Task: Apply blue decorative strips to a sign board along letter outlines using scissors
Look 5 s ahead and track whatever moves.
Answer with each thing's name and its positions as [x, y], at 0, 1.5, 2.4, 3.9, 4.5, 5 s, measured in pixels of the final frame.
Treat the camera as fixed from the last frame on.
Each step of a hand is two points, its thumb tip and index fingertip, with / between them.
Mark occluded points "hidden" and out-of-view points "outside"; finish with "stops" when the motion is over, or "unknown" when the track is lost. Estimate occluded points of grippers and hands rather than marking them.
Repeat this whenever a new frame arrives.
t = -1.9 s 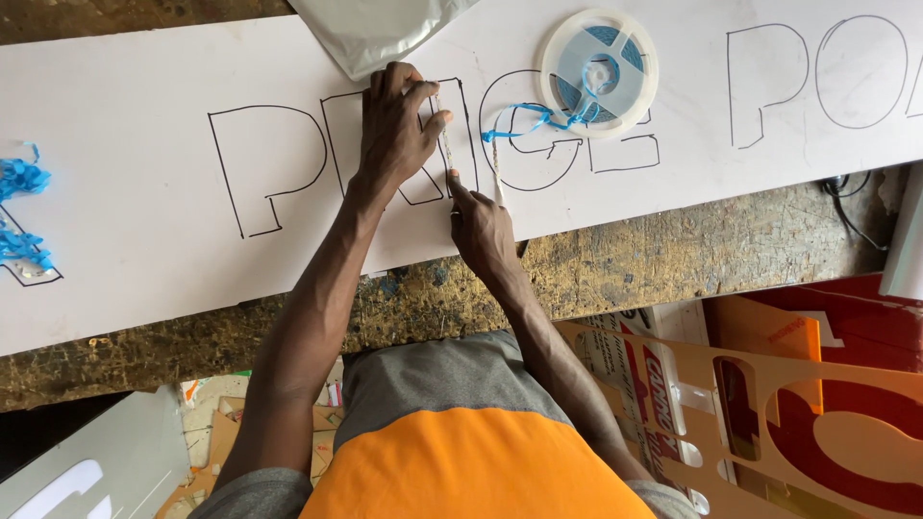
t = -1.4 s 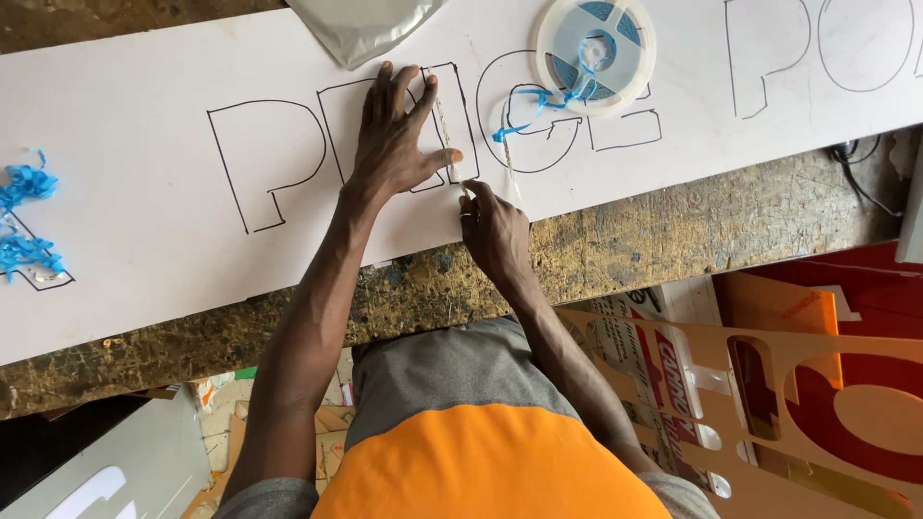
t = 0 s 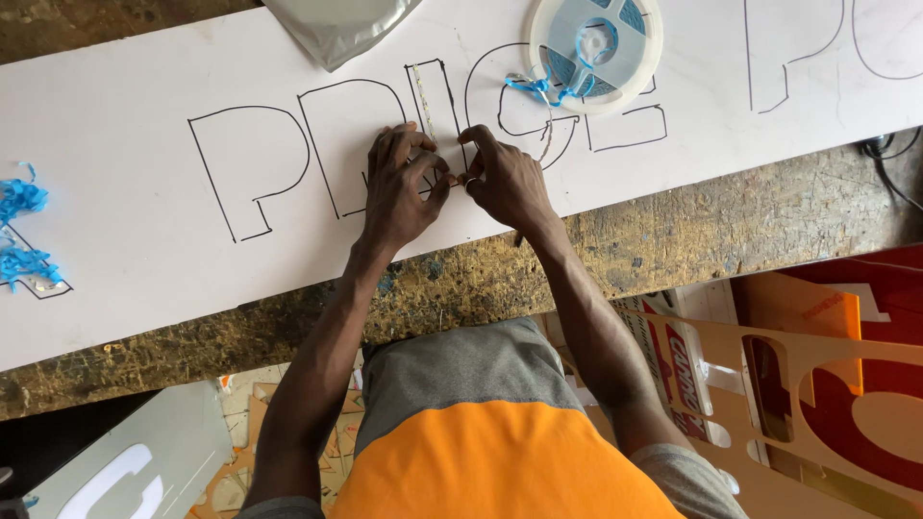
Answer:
white LED strip with blue backing: [453, 179] [459, 168] [453, 168] [436, 107] [441, 73] [417, 72]
left hand: [452, 175]/[441, 172] [450, 207]/[463, 173] [449, 211]/[461, 178] [437, 185]/[447, 155] [436, 68]/[428, 67] [415, 76]/[406, 61]
right hand: [469, 183]/[461, 142] [453, 142]/[453, 154] [454, 125]/[443, 135] [426, 57]/[425, 18] [448, 125]/[436, 91] [461, 130]/[439, 95]

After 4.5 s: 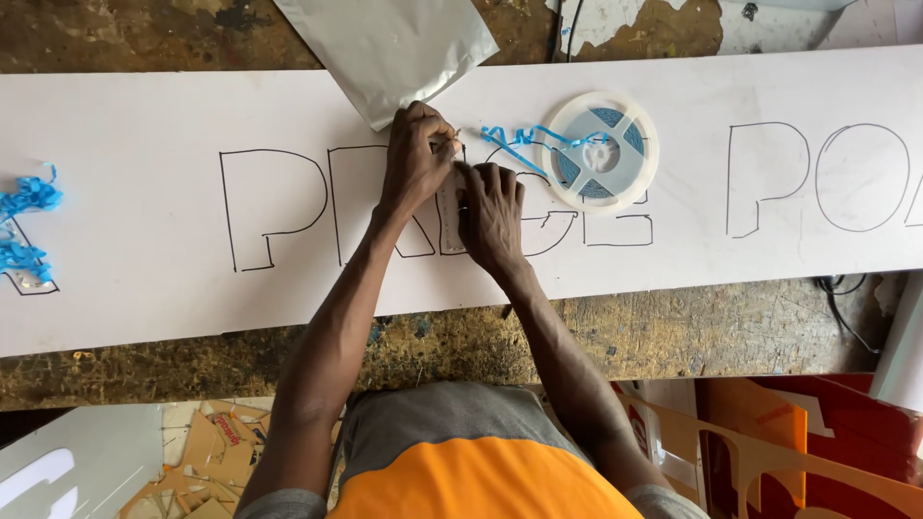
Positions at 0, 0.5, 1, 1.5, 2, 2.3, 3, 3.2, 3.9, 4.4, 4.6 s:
metal snips with black handles: hidden hidden outside outside [287, 174] [412, 212] [510, 251] [495, 252] [480, 219] [530, 197] [539, 205]
white LED strip with blue backing: [464, 151] [444, 148] [463, 151] [463, 151] [463, 151] [463, 151] [463, 151] [463, 151] [463, 151] [465, 127] [470, 129]
left hand: [460, 144]/[453, 142] [441, 151]/[435, 136] [216, 38]/[192, 0] outside [312, 197]/[322, 196] [392, 242]/[398, 223] [471, 270]/[478, 249] [461, 265]/[467, 249] [458, 235]/[468, 216] [464, 123]/[464, 114] [458, 127]/[466, 123]
right hand: [461, 194]/[456, 163] [472, 201]/[459, 169] [259, 89]/[231, 55] outside [334, 218]/[322, 213] [434, 240]/[423, 231] [499, 274]/[496, 261] [486, 269]/[488, 254] [452, 302]/[445, 233] [540, 278]/[525, 217] [563, 251]/[552, 195]

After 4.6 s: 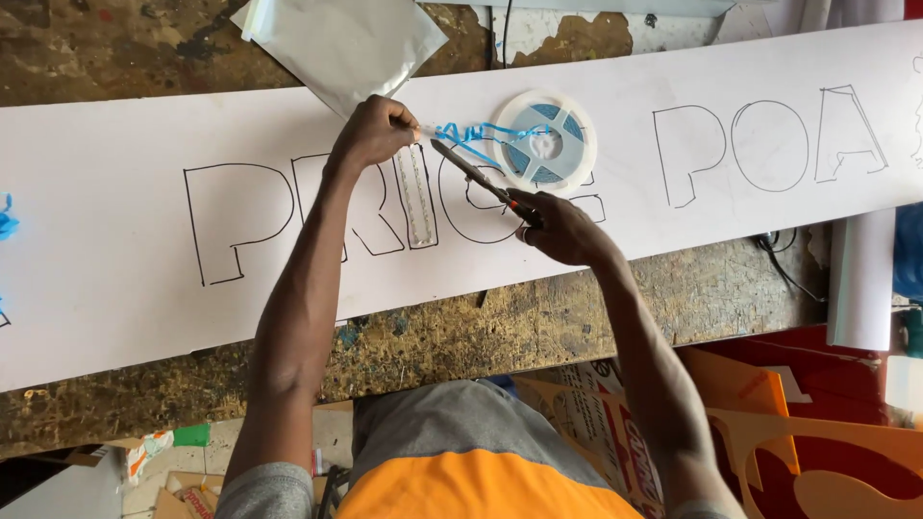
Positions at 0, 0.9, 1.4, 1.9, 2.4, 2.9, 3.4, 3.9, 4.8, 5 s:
white plastic LED strip reel: [544, 143] [544, 143] [544, 143] [544, 143] [544, 143] [544, 143] [482, 135] [385, 166] [393, 230] [442, 231]
metal snips with black handles: [493, 189] [471, 138] [471, 136] [472, 135] [471, 136] [515, 162] [523, 208] [522, 157] [533, 170] [533, 170]
white LED strip with blue backing: [424, 137] [415, 122] [414, 119] [416, 118] [418, 111] [418, 108] [360, 187] [213, 242] [296, 239] [329, 228]
left hand: [413, 137]/[420, 134] [409, 125]/[413, 131] [411, 124]/[407, 135] [412, 123]/[410, 133] [413, 114]/[411, 125] [414, 136]/[400, 109] [327, 188]/[321, 197] [190, 286]/[187, 298] [81, 362]/[104, 372] [80, 354]/[109, 365]
right hand: [522, 233]/[505, 186] [527, 155]/[498, 140] [528, 148]/[497, 134] [529, 149]/[496, 132] [529, 148]/[498, 130] [539, 205]/[539, 157] [515, 261]/[544, 212] [501, 212]/[552, 184] [495, 143]/[493, 152] [545, 130]/[546, 133]

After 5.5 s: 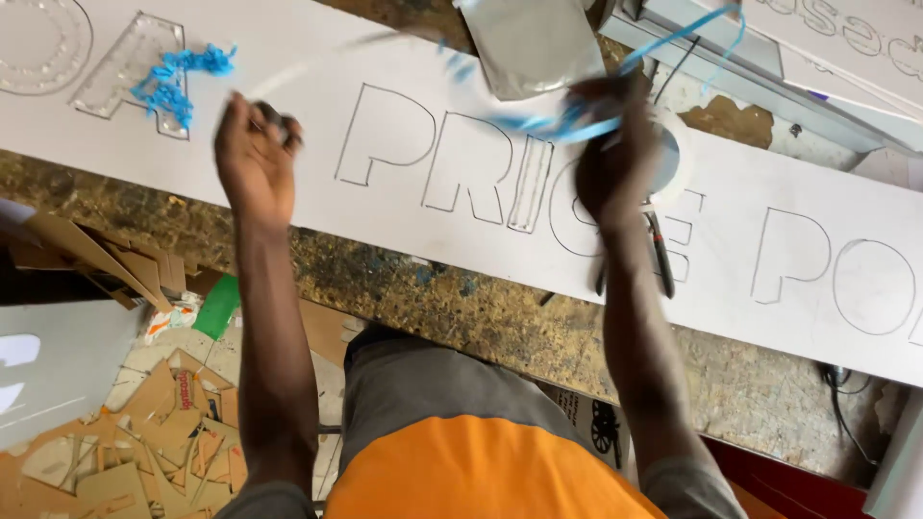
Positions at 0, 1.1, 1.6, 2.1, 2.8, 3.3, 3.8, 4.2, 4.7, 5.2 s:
white plastic LED strip reel: [652, 156] [631, 130] stops
white LED strip with blue backing: [389, 39] [396, 164] [364, 159] [372, 140] [374, 143] [385, 144] [391, 150] [406, 150] [414, 148] [418, 146]
left hand: [234, 102]/[255, 126] [350, 162]/[355, 135] [349, 153]/[355, 146] [336, 110]/[336, 92] [352, 158]/[362, 136] [373, 183]/[367, 142] [387, 190]/[378, 143] [393, 193]/[384, 142] [402, 194]/[395, 149] [413, 185]/[403, 146]
right hand: [624, 97]/[585, 91] [406, 165]/[397, 155] [384, 181]/[373, 169] [407, 175]/[376, 147] [410, 173]/[380, 149] [411, 171]/[393, 139] [404, 157]/[405, 148] [423, 156]/[421, 151] [433, 150]/[433, 151] [431, 138]/[436, 141]

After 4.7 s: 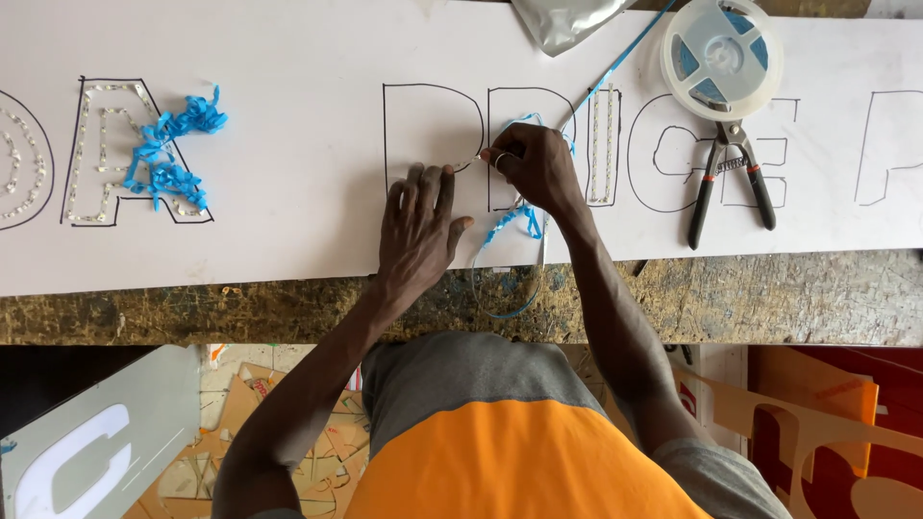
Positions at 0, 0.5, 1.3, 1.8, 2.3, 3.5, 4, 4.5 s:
white LED strip with blue backing: [472, 160] [472, 153] [479, 131] [484, 121] [481, 120] [529, 81] [445, 61] [449, 95]
left hand: [473, 217]/[452, 170] [480, 202]/[457, 160] [449, 169]/[474, 145] [455, 154]/[477, 129] [468, 165]/[481, 132] [485, 108]/[482, 106] [457, 72]/[451, 54] [434, 69]/[428, 57]
right hand: [492, 155]/[491, 155] [482, 137]/[489, 141] [482, 117]/[487, 113] [506, 98]/[489, 105] [482, 91]/[482, 94] [630, 47]/[617, 62] [496, 102]/[486, 91] [487, 159]/[473, 112]

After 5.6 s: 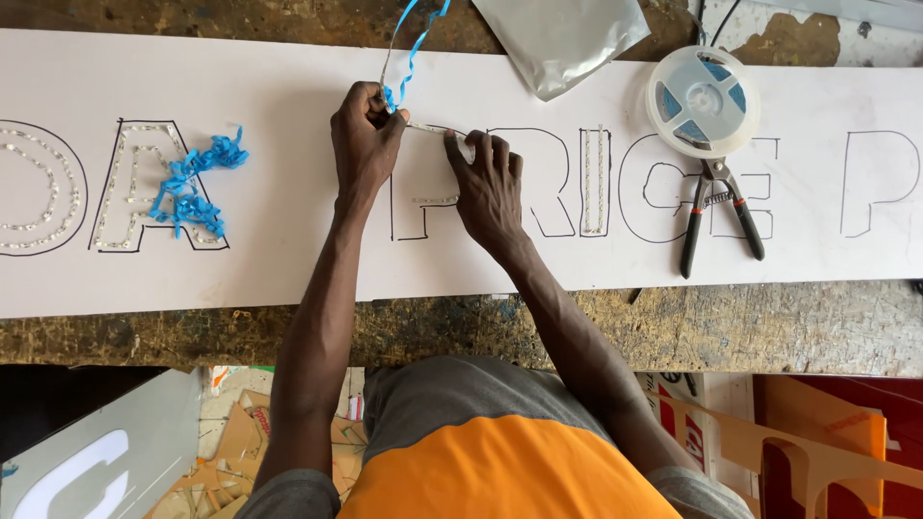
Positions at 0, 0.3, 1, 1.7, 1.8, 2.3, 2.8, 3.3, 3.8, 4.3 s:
white LED strip with blue backing: [421, 127] [411, 126] [374, 129] [302, 145] [303, 147] [349, 147] [383, 138] [376, 143] [396, 151] [398, 153]
silver foil bag: [560, 35] [560, 35] [560, 35] [574, 80] [576, 76] stops
left hand: [401, 115]/[389, 107] [388, 122]/[381, 104] [319, 123]/[309, 103] [167, 185]/[154, 176] [165, 192]/[154, 181] [226, 173]/[218, 147] [379, 136]/[370, 136] [359, 150]/[355, 129] [394, 165]/[397, 155] [400, 169]/[402, 156]
right hand: [481, 189]/[451, 133] [469, 183]/[440, 132] [464, 175]/[413, 126] [473, 125]/[467, 60] [475, 113]/[456, 79] [473, 249]/[453, 252] [405, 140]/[396, 135] [401, 134]/[392, 137] [405, 132]/[401, 137] [412, 142]/[400, 139]

